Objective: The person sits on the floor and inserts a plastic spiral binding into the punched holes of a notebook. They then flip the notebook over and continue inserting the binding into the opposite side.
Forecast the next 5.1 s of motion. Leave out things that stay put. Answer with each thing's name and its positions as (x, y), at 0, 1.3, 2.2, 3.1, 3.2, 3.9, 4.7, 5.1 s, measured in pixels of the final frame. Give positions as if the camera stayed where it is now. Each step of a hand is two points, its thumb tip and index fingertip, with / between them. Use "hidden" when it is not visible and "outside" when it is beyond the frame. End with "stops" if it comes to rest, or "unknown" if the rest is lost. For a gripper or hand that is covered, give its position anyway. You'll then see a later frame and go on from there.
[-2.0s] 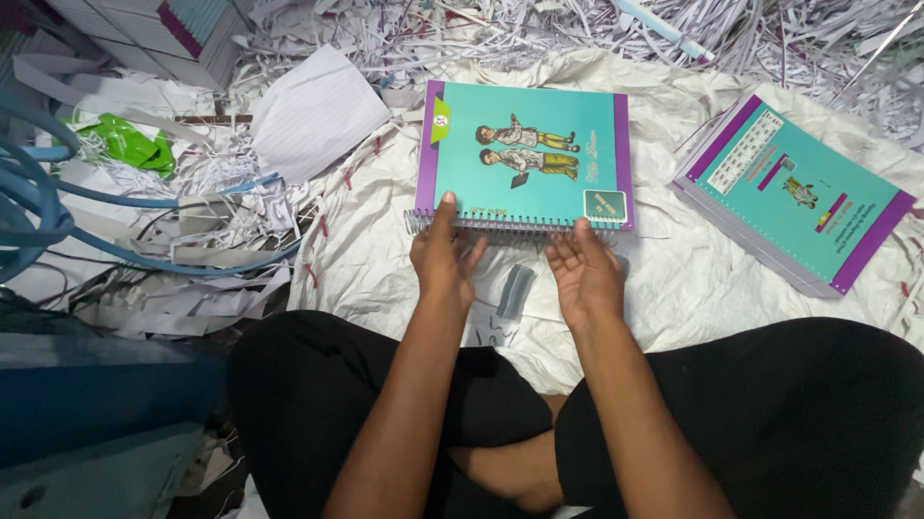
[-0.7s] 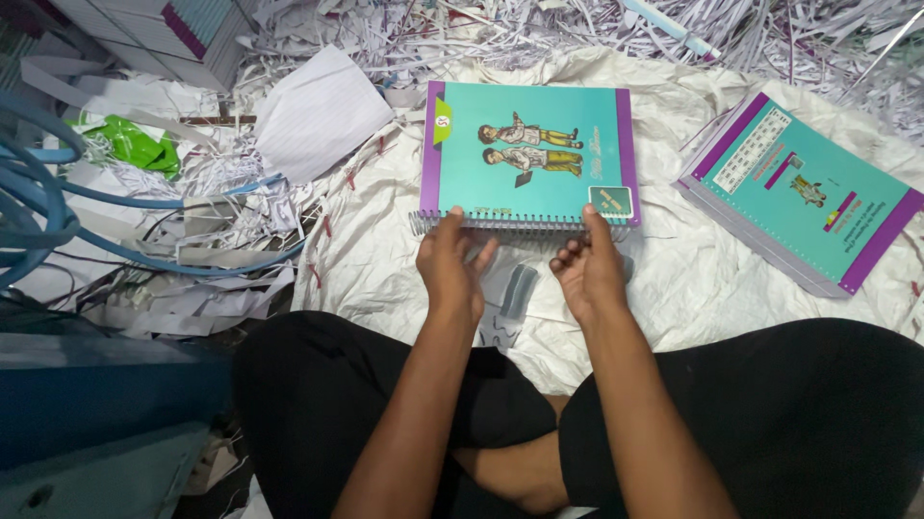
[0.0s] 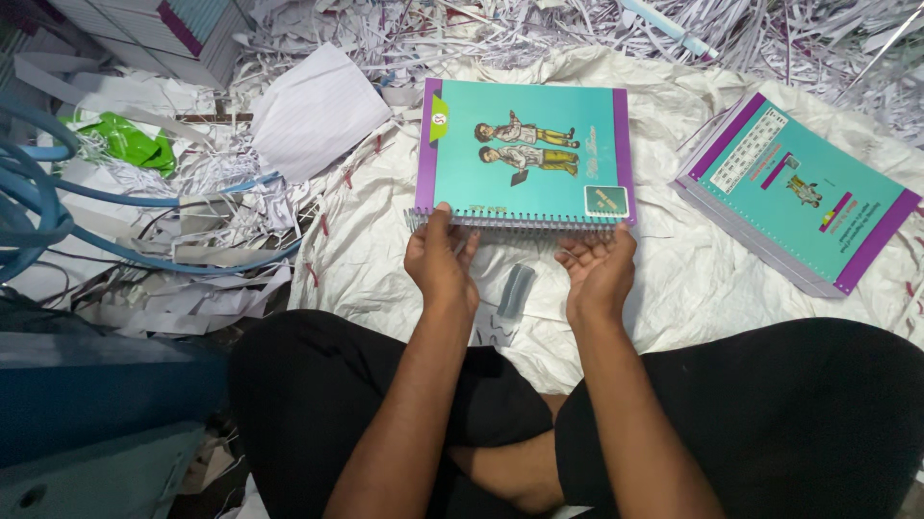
left hand: (442, 208)/(438, 226) (479, 196)/(468, 217) (506, 200)/(501, 216) (448, 192)/(457, 211) (445, 195)/(457, 206) (446, 204)/(447, 215) (461, 199)/(459, 217) (488, 216)/(476, 214)
right hand: (624, 226)/(595, 223) (595, 219)/(588, 217) (561, 221)/(561, 219) (579, 215)/(573, 217) (580, 212)/(571, 220) (620, 219)/(600, 217) (589, 217)/(578, 217) (598, 200)/(581, 230)

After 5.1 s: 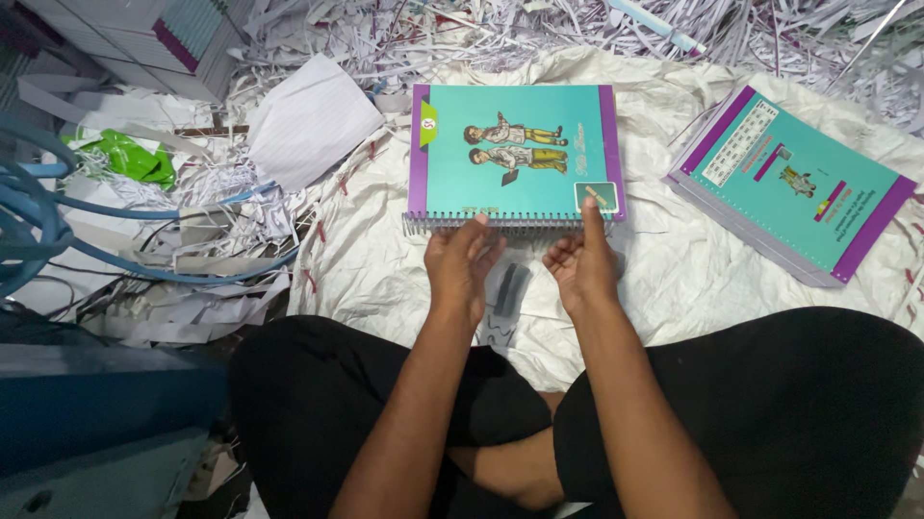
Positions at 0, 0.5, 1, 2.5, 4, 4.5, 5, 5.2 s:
left hand: (481, 220)/(469, 219) (479, 200)/(481, 217) (447, 216)/(454, 214) (419, 217)/(418, 218) (470, 210)/(478, 216) (493, 215)/(486, 225) (463, 212)/(468, 214) (447, 215)/(452, 215)
right hand: (591, 201)/(576, 232) (557, 223)/(555, 219) (579, 209)/(560, 224) (584, 212)/(582, 224) (579, 218)/(580, 226) (584, 205)/(569, 223) (607, 212)/(588, 231) (608, 211)/(588, 231)

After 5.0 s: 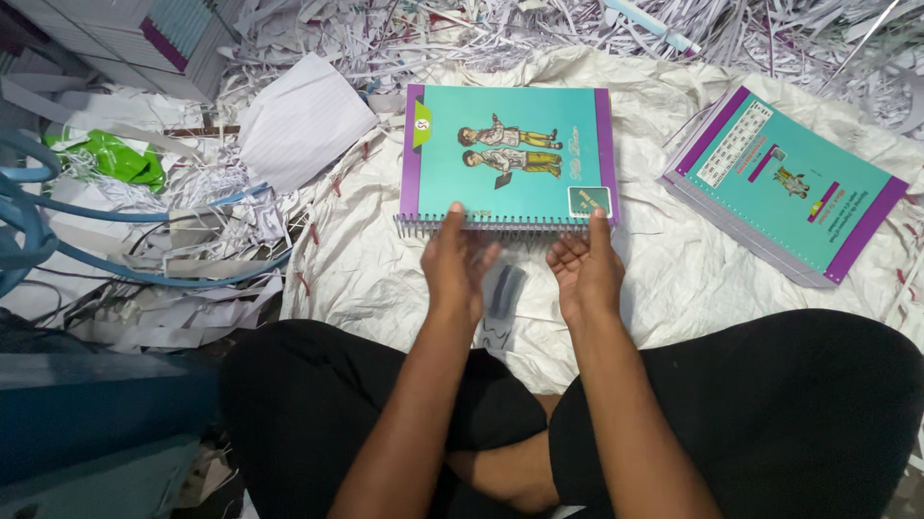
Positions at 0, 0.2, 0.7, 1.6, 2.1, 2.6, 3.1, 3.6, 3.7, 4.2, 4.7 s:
left hand: (457, 214)/(462, 216) (440, 217)/(446, 216) (441, 204)/(448, 229) (431, 219)/(436, 223) (428, 202)/(442, 222) (479, 214)/(465, 231) (452, 211)/(460, 216) (453, 203)/(458, 223) (446, 205)/(461, 224) (425, 209)/(427, 228) (409, 216)/(422, 210)
right hand: (601, 212)/(582, 232) (602, 212)/(583, 232) (612, 215)/(590, 221) (618, 203)/(587, 231) (594, 218)/(588, 221) (602, 209)/(578, 217) (568, 210)/(564, 226) (547, 223)/(548, 221) (550, 221)/(549, 225) (560, 213)/(545, 224) (574, 210)/(569, 225)

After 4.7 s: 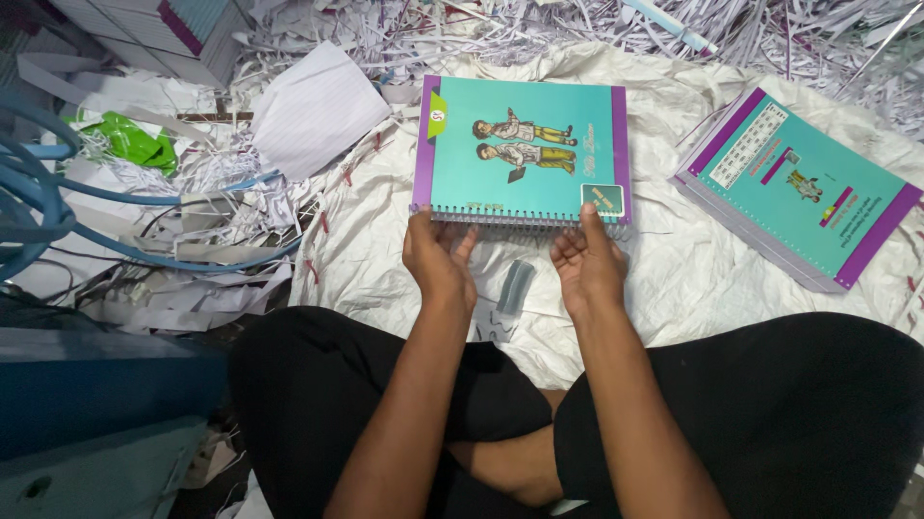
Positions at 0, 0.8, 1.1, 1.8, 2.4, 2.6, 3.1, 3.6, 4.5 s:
left hand: (423, 208)/(435, 202) (436, 210)/(445, 210) (437, 197)/(444, 218) (419, 196)/(431, 220) (461, 196)/(463, 222) (451, 205)/(462, 207) (480, 218)/(480, 223) (486, 206)/(479, 217) (485, 210)/(479, 213)
right hand: (588, 208)/(581, 223) (589, 207)/(585, 221) (588, 207)/(581, 221) (590, 213)/(584, 217) (633, 218)/(601, 216) (637, 217)/(602, 218) (678, 229)/(645, 225) (639, 214)/(626, 228) (628, 218)/(615, 226)

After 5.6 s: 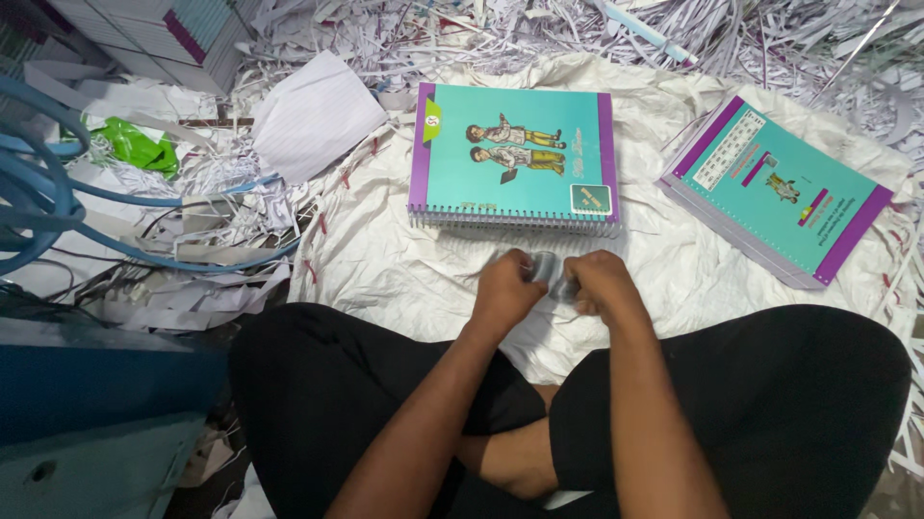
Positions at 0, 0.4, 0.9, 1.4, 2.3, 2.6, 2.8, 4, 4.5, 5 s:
teal and purple spiral notebook: (514, 153) (514, 153) (508, 150) (507, 141) (511, 193) (508, 213) (513, 216) (513, 211) (506, 206) (506, 204)
plastic spiral binding coil: (514, 219) (514, 219) (509, 218) (511, 200) (514, 140) (510, 180) (514, 182) (519, 168) (515, 163) (516, 160)
small grey plastic piece: (543, 270) (581, 297) (658, 246) hidden hidden hidden hidden hidden hidden hidden
small grey plastic piece: (566, 284) (594, 297) (659, 215) hidden hidden hidden hidden hidden hidden hidden
left hand: (544, 286)/(527, 263) (562, 290)/(569, 264) (494, 236)/(515, 208) (502, 198)/(507, 190) (509, 161)/(511, 119) (505, 196)/(504, 165) (501, 213)/(494, 162) (438, 201)/(421, 170) (534, 184)/(544, 137) (613, 181)/(623, 154)
right hand: (564, 268)/(572, 276) (578, 273)/(579, 272) (645, 233)/(693, 172) (593, 234)/(618, 154) (615, 206)/(623, 187) (599, 227)/(603, 197) (592, 227)/(598, 190) (593, 207)/(600, 173) (600, 201)/(605, 177) (664, 172)/(651, 167)

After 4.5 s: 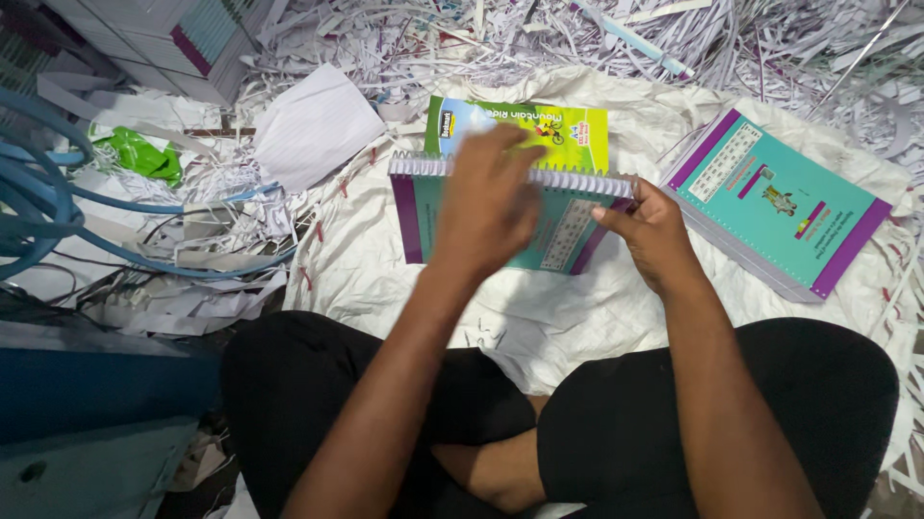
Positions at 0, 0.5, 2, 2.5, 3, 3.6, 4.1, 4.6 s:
left hand: (529, 195)/(538, 150) (608, 193)/(617, 167) (634, 164)/(618, 168) (639, 159)/(624, 157) (634, 191)/(624, 195) (626, 185)/(618, 179) (631, 205)/(629, 198) (606, 222)/(621, 193)
right hand: (596, 212)/(600, 189) (659, 185)/(646, 180) (636, 188)/(630, 182) (634, 185)/(626, 182) (646, 180)/(633, 179) (638, 180)/(625, 178) (651, 188)/(628, 181) (647, 186)/(632, 186)

